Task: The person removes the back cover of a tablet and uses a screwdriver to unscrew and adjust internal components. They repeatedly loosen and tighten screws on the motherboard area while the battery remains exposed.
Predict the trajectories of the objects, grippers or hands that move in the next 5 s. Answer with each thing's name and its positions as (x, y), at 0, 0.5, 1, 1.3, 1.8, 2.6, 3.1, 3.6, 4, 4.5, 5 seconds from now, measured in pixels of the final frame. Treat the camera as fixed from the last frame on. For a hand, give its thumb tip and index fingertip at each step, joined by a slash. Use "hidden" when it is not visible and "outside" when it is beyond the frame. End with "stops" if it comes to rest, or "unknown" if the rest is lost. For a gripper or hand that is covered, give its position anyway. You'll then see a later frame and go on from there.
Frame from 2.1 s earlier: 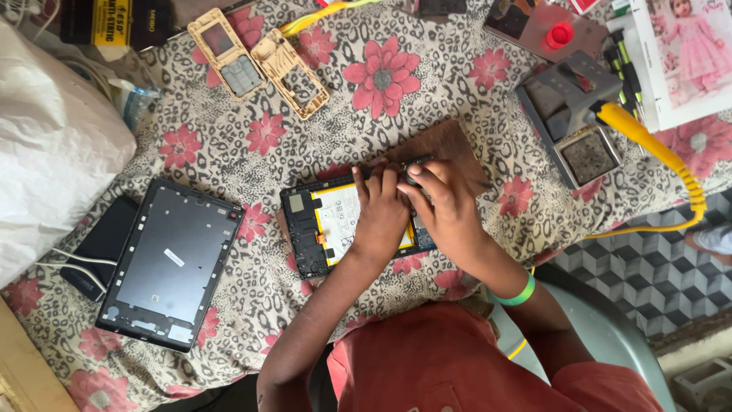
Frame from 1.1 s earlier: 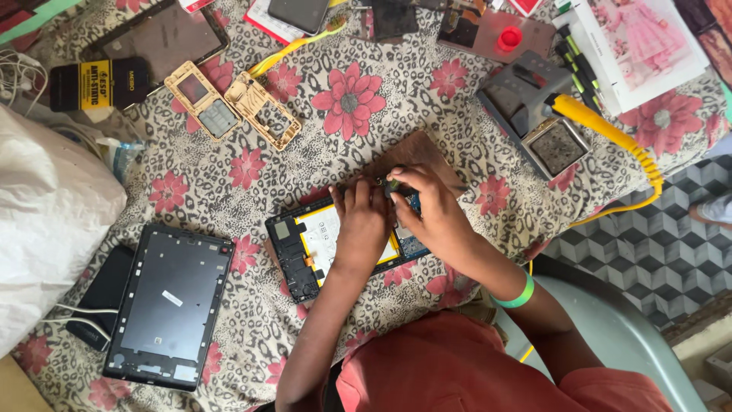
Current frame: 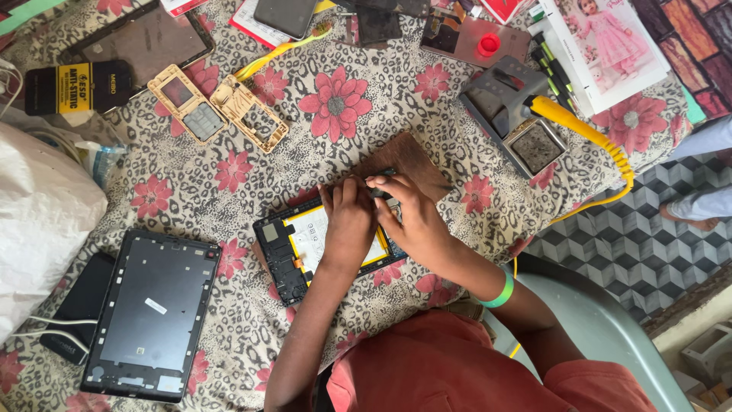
black and green precision screwdriver: (376, 191) (393, 188) (499, 193) (467, 191) (444, 221) (420, 219) (427, 213) (427, 213) (426, 213) (425, 210) (414, 214)
left hand: (371, 209)/(363, 184) (376, 210)/(366, 198) (233, 301)/(229, 297) (166, 320)/(172, 324) (155, 333)/(154, 333) (387, 233)/(382, 219) (392, 236)/(377, 215) (391, 235)/(376, 217) (391, 236)/(373, 216) (392, 235)/(375, 218) (391, 235)/(380, 220)
right hand: (374, 202)/(382, 178) (381, 199)/(399, 168) (480, 199)/(548, 169) (454, 200)/(513, 172) (430, 224)/(485, 217) (407, 224)/(440, 213) (412, 221)/(453, 202) (410, 221)/(450, 204) (410, 221)/(449, 203) (410, 221)/(447, 200) (402, 222)/(435, 206)

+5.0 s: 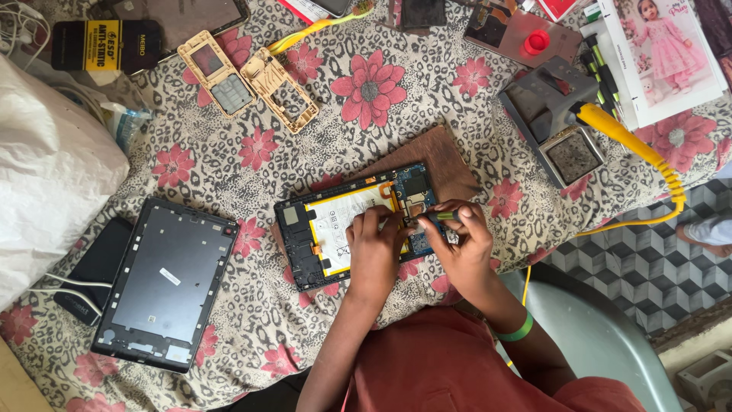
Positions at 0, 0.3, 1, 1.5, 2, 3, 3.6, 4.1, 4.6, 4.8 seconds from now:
black and green precision screwdriver: (440, 215) (428, 217) (409, 222) (412, 224) (421, 217) (417, 207) (423, 211) (425, 222) (425, 217) (425, 213)
left hand: (411, 232)/(401, 215) (402, 231)/(406, 214) (394, 236)/(399, 214) (399, 235)/(404, 216) (401, 234)/(404, 220) (403, 233)/(404, 217) (393, 229)/(406, 212) stops
right hand: (425, 220)/(465, 210) (411, 223)/(439, 215) (417, 231)/(417, 217) (418, 229)/(419, 212) (426, 230)/(437, 213) (408, 218)/(427, 195) (422, 229)/(435, 211) (413, 233)/(438, 225) (413, 227)/(448, 216) (417, 223)/(444, 210)

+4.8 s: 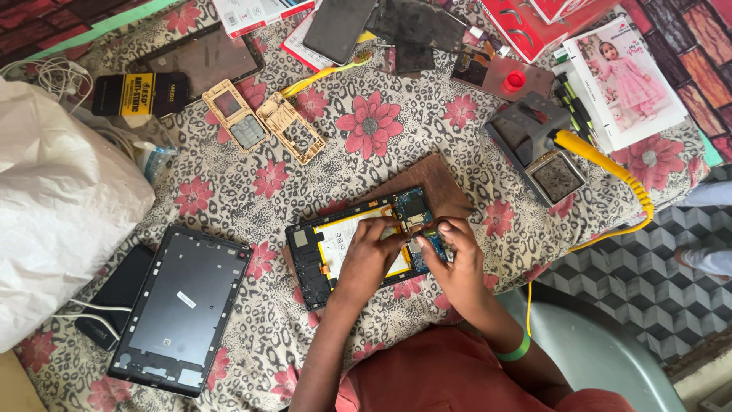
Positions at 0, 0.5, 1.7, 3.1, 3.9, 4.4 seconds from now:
black and green precision screwdriver: (427, 230) (419, 238) (410, 231) (416, 237) (420, 222) (423, 236)
left hand: (400, 250)/(408, 237) (405, 250)/(406, 234) (402, 246)/(404, 236) (402, 245)/(404, 235) (393, 244)/(397, 222) (401, 247)/(401, 230)
right hand: (420, 241)/(444, 224) (420, 249)/(438, 232) (411, 243)/(423, 223) (412, 251)/(427, 236) (409, 234)/(430, 210) (410, 238)/(431, 228)

